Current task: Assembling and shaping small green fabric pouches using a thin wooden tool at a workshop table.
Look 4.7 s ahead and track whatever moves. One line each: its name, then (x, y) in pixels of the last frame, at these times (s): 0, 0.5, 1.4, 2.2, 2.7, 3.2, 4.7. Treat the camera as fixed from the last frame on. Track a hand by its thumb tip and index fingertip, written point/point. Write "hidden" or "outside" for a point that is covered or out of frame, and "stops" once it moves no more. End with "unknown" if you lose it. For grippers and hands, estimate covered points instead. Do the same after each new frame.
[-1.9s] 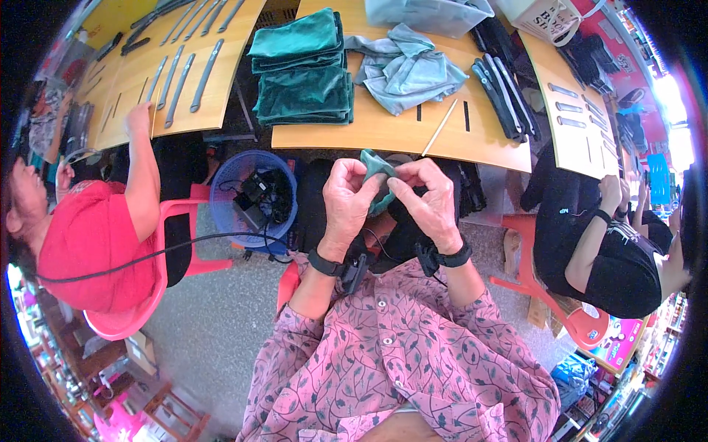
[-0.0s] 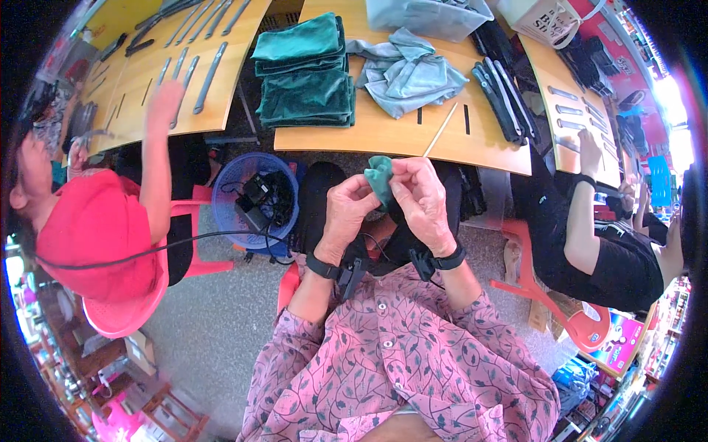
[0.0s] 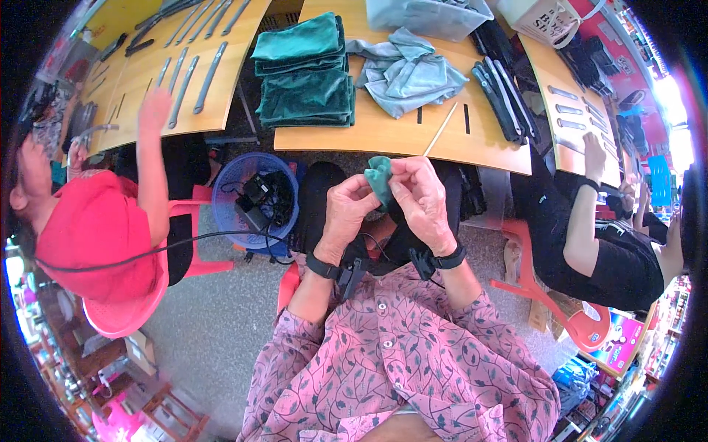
green velvet pouch: (379, 178) (380, 194) (385, 181) (372, 183) (395, 183) (374, 194) (376, 198)
left hand: (383, 193)/(381, 178) (375, 190)/(379, 181) (352, 169)/(351, 168) (326, 159)/(323, 161) (390, 192)/(385, 180) (352, 160)/(359, 162) (371, 177)/(373, 178)
right hand: (396, 184)/(396, 165) (394, 195)/(390, 178) (421, 168)/(422, 166) (417, 174)/(414, 171) (415, 165)/(407, 164) (400, 178)/(395, 175) (390, 176)/(393, 170)

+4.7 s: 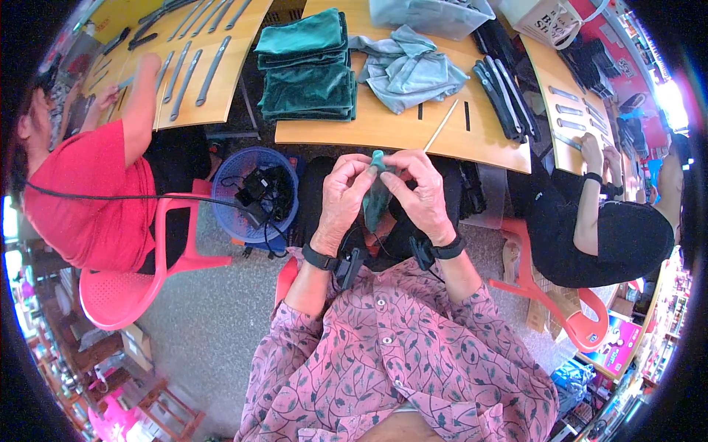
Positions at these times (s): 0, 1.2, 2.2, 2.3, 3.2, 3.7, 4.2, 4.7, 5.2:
green velvet pouch: (376, 192) (380, 193) (368, 185) (366, 183) (366, 182) (369, 181) (355, 170) (356, 169) (347, 158)
thin wooden stick: (441, 126) (441, 126) (441, 126) (441, 126) (441, 126) (441, 126) (441, 126) (454, 130) (392, 173)
left hand: (372, 171)/(374, 172) (360, 169)/(369, 157) (360, 162)/(363, 155) (354, 160)/(359, 153) (363, 170)/(359, 154) (371, 174)/(367, 157) (364, 172)/(352, 150) (362, 167)/(352, 148) (353, 157)/(339, 136)
right hand: (391, 169)/(393, 164) (405, 158)/(393, 159) (400, 161)/(389, 155) (396, 165)/(386, 160) (388, 176)/(383, 169) (382, 181)/(384, 167) (428, 147)/(439, 140) (436, 155)/(451, 138) (409, 199)/(403, 196)

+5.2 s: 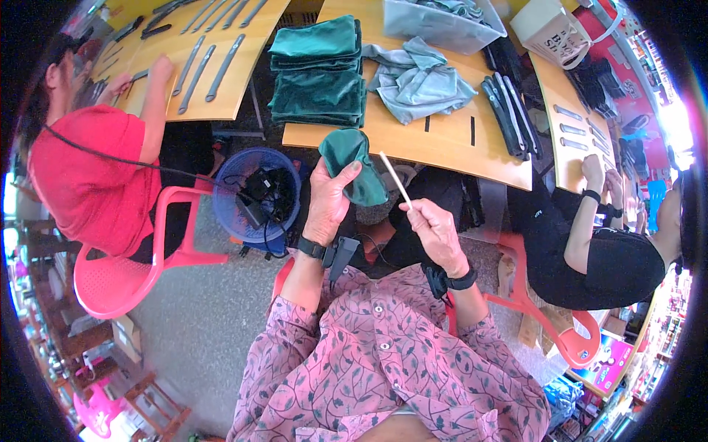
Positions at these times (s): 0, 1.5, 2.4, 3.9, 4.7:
green velvet pouch: (353, 165) (375, 173) (381, 175) (392, 192) (390, 187)
left hand: (359, 164)/(346, 143) (388, 179)/(374, 142) (388, 181)/(383, 159) (388, 181)/(383, 171) (390, 190)/(379, 161)
right hand: (411, 210)/(405, 206) (409, 205)/(405, 195) (414, 204)/(412, 194) (425, 202)/(422, 186) (420, 206)/(420, 195)

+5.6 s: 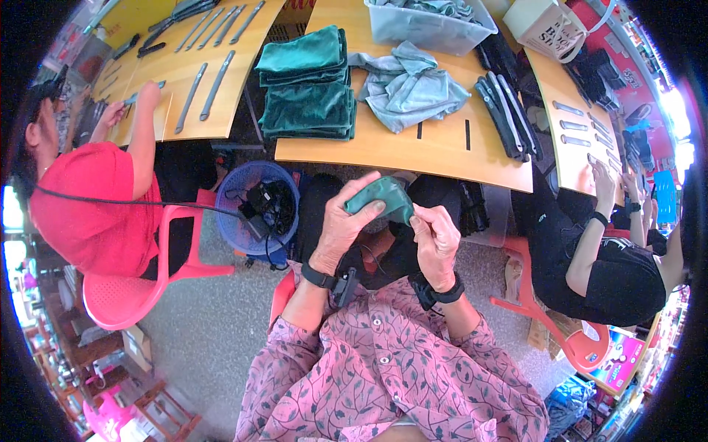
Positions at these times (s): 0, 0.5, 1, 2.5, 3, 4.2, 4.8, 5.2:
green velvet pouch: (385, 198) (389, 206) (388, 207) (386, 205) (390, 215) (387, 217) stops
left hand: (381, 200)/(379, 184) (376, 190)/(377, 183) (378, 191)/(380, 182) (384, 195)/(384, 186) (397, 207)/(400, 204) (381, 192)/(394, 181) (379, 194)/(393, 183) (377, 191)/(384, 176)
right hand: (414, 218)/(415, 208) (410, 221)/(411, 212) (405, 222)/(404, 212) (402, 226)/(402, 204) (406, 223)/(415, 185) (409, 223)/(404, 203) stops

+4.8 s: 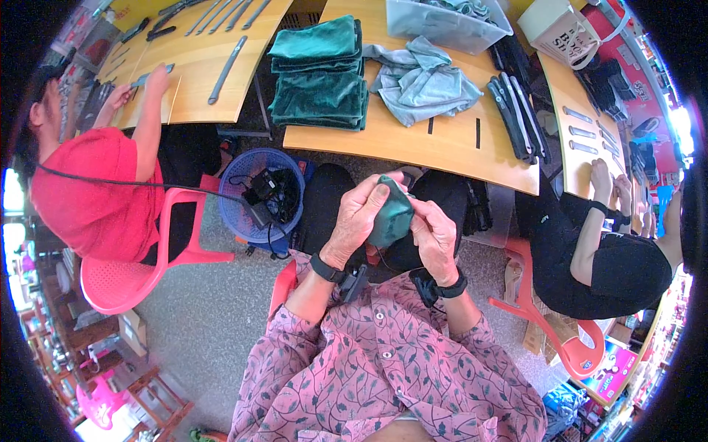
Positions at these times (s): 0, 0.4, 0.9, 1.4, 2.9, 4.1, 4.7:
green velvet pouch: (392, 212) (391, 211) (390, 211) (392, 210) (391, 208) (392, 207) (389, 195)
left hand: (388, 185)/(402, 176) (386, 182)/(394, 168) (381, 181)/(397, 177) (386, 183)/(398, 178) (383, 184)/(394, 179) (374, 174)/(394, 157) (378, 181)/(379, 181)

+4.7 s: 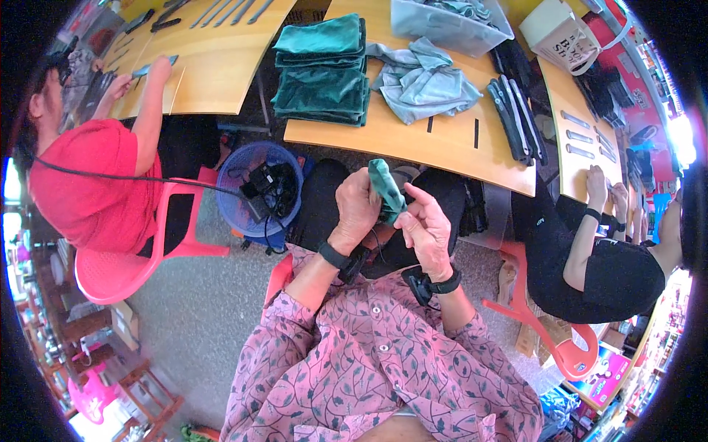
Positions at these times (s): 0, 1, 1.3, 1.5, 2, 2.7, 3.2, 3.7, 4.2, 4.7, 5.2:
green velvet pouch: (387, 191) (391, 193) (397, 196) (402, 196) (403, 198) (403, 201) (395, 197) (397, 202) (401, 198) (398, 197) (397, 204)
left hand: (377, 177)/(378, 178) (388, 178)/(389, 165) (398, 189)/(398, 171) (402, 190)/(399, 167) (399, 191)/(396, 164) (388, 187)/(393, 188) (380, 176)/(386, 167) (384, 183)/(388, 187) (388, 185)/(394, 171) (384, 176)/(394, 170) (386, 188)/(397, 180)
right hand: (402, 216)/(406, 187) (405, 214)/(402, 207) (403, 216)/(402, 216) (408, 213)/(408, 215) (413, 209)/(413, 214) (411, 211)/(412, 220) (406, 214)/(410, 219) (410, 215)/(414, 219) (411, 211)/(407, 204) (410, 213)/(413, 216) (409, 215)/(412, 217)

